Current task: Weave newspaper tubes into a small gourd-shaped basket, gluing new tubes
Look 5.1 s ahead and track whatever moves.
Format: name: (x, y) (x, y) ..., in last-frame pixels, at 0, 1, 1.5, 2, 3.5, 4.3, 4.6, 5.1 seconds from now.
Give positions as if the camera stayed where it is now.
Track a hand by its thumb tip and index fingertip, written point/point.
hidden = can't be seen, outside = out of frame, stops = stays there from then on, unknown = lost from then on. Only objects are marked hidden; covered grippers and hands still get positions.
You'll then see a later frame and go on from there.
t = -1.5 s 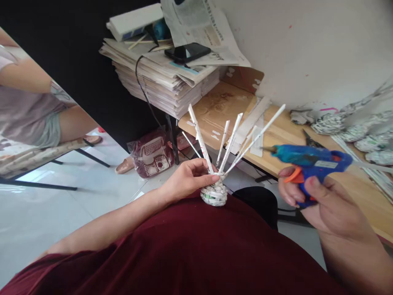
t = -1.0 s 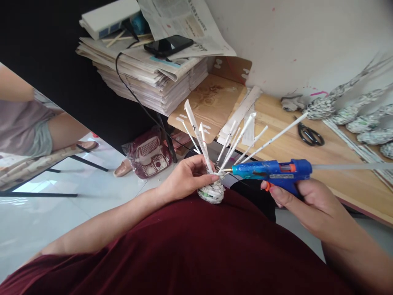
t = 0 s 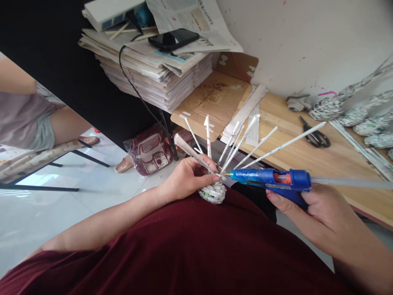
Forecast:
small woven newspaper basket with spokes: (213, 188) (210, 187) (200, 179) (197, 176) (214, 190) (214, 191) (213, 188) (212, 186)
blue hot glue gun: (276, 181) (274, 182) (278, 130) (228, 111) stops
left hand: (222, 179)/(214, 173) (219, 177)/(209, 172) (205, 166)/(195, 162) (201, 163)/(191, 160) (226, 175)/(214, 171) (228, 181)/(214, 173) (224, 173)/(213, 166) (224, 177)/(214, 131)
right hand: (270, 196)/(257, 183) (270, 198)/(265, 183) (268, 132)/(269, 134) (223, 107)/(226, 104) (224, 168)/(225, 171) (223, 174)/(226, 172) (225, 172)/(226, 162) (235, 175)/(235, 171)

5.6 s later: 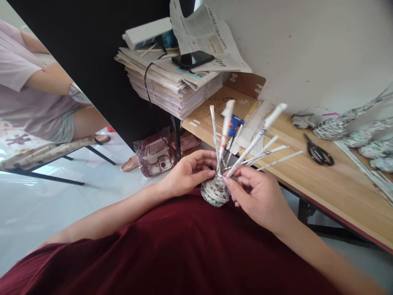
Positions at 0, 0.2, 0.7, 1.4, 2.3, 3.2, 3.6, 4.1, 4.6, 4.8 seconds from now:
left hand: (218, 174)/(218, 159) (220, 174)/(217, 168) (224, 178)/(222, 170) (222, 181)/(221, 176) (222, 173)/(220, 174) (221, 177)/(213, 175) (219, 178)/(216, 176) (223, 182)/(220, 175) (222, 183)/(216, 166) (222, 185)/(214, 170)
right hand: (224, 179)/(224, 182) (222, 176)/(222, 181) (230, 175)/(229, 176) (227, 183)/(225, 188) (224, 180)/(228, 187) (228, 174)/(230, 185) (227, 175)/(231, 186) (223, 178)/(225, 183) (223, 179)/(221, 183) (222, 180)/(221, 182)

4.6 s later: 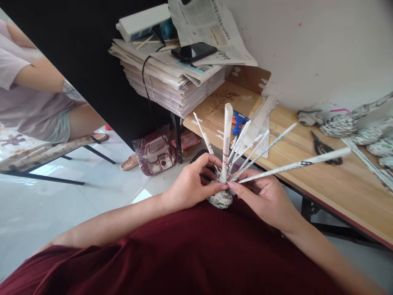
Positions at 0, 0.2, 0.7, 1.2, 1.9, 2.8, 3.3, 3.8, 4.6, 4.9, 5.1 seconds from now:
small woven newspaper basket with spokes: (220, 194) (219, 195) (219, 195) (219, 195) (218, 193) (218, 191) (217, 193) (215, 193) (206, 168) (198, 164) (197, 161)
blue hot glue gun: (239, 122) (239, 122) (239, 122) (239, 122) (239, 122) (239, 122) (239, 122) (239, 122) (239, 122) (244, 116) (264, 115)
left hand: (229, 188)/(221, 169) (229, 190)/(220, 173) (227, 188)/(218, 174) (228, 188)/(218, 174) (227, 187)/(213, 171) (222, 176)/(219, 178) (223, 179)/(217, 179) (219, 180)/(216, 178) (206, 153)/(201, 155) (196, 151)/(192, 150) (196, 148)/(191, 148)
right hand: (230, 184)/(228, 186) (229, 184)/(227, 186) (228, 184)/(223, 182) (228, 184)/(224, 186) (228, 181)/(230, 192) (226, 181)/(227, 187) (225, 181)/(226, 182) (222, 179)/(220, 183) (234, 120)/(242, 132) (238, 119)/(243, 125) (257, 119)/(259, 123)

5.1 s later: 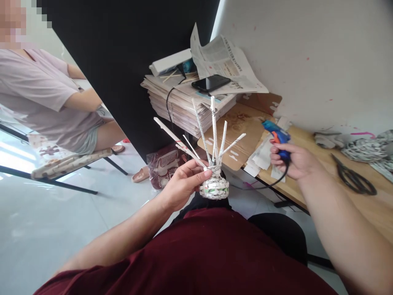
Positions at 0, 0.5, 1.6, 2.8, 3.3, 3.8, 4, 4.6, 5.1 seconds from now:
small woven newspaper basket with spokes: (214, 184) (228, 196) (228, 201) (224, 200) (209, 181) (210, 178) (212, 181) (244, 201) (250, 206)
blue hot glue gun: (279, 139) (297, 192) (292, 196) (287, 195) (284, 149) (255, 139) stops
left hand: (214, 172)/(208, 170) (232, 183)/(226, 179) (237, 190)/(231, 183) (233, 191)/(229, 179) (213, 172)/(210, 158) (213, 170)/(209, 156) (215, 171)/(213, 157) (248, 192)/(245, 176) (256, 197)/(251, 188)
right hand: (273, 143)/(274, 147) (287, 207)/(289, 224) (286, 213)/(276, 213) (281, 211)/(273, 204) (280, 150)/(277, 159) (248, 136)/(251, 134) (255, 143)/(257, 140) (252, 188)/(255, 177) (258, 191)/(264, 184)

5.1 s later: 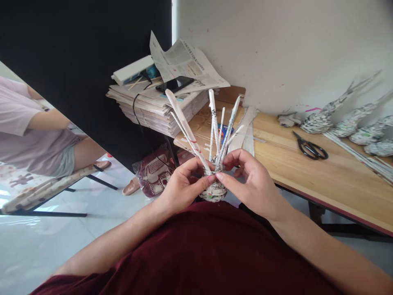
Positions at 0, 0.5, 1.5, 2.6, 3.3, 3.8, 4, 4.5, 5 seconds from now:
small woven newspaper basket with spokes: (213, 187) (212, 189) (218, 191) (240, 187) (241, 199) (244, 206) (245, 213) (242, 214) (240, 214)
left hand: (216, 177)/(214, 171) (217, 177)/(213, 173) (219, 183)/(212, 168) (240, 178)/(237, 173) (243, 184)/(251, 184) (245, 194)/(234, 185) (246, 201)/(233, 189) (243, 201)/(232, 192) (240, 201)/(230, 189)
right hand: (218, 173)/(224, 165) (217, 174)/(222, 166) (228, 183)/(222, 173) (257, 186)/(252, 180) (254, 194)/(249, 186) (262, 195)/(254, 186) (265, 200)/(256, 189) (259, 200)/(252, 189) (278, 202)/(274, 183)

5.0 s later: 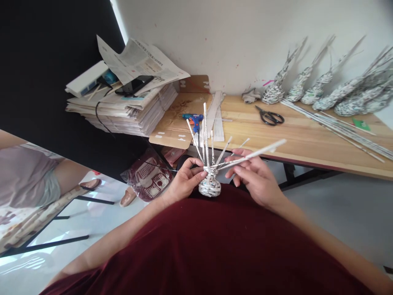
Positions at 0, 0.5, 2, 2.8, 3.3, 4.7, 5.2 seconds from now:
left hand: (208, 173)/(201, 167) (207, 172)/(200, 166) (212, 178)/(206, 177) (212, 172)/(210, 173) (211, 170)/(206, 170) (212, 169)/(209, 162) (206, 163)/(204, 136)
right hand: (235, 165)/(234, 151) (239, 166)/(236, 153) (223, 174)/(221, 175) (218, 175)/(212, 179) stops

